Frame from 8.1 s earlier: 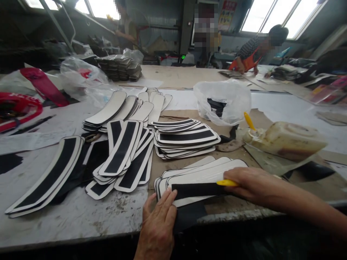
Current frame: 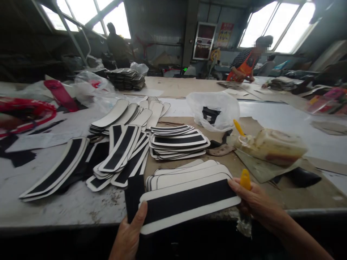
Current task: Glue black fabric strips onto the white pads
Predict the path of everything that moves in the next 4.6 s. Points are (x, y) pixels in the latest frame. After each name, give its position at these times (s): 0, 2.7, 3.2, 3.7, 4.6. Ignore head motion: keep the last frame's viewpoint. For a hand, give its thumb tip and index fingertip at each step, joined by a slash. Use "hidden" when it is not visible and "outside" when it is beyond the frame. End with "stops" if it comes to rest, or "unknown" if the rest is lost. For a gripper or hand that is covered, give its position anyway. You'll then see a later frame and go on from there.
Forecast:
yellow-handled glue brush: (245, 199) (223, 160) (232, 158) (238, 159) (208, 178)
white pad with black strip: (190, 201) (171, 178) (130, 162) (112, 155) (112, 155)
bunch of black fabric strips: (134, 196) hidden hidden hidden (148, 182)
right hand: (228, 181)/(235, 195) (206, 155)/(202, 159) (217, 141)/(212, 157) (244, 143)/(231, 156) (201, 174)/(203, 178)

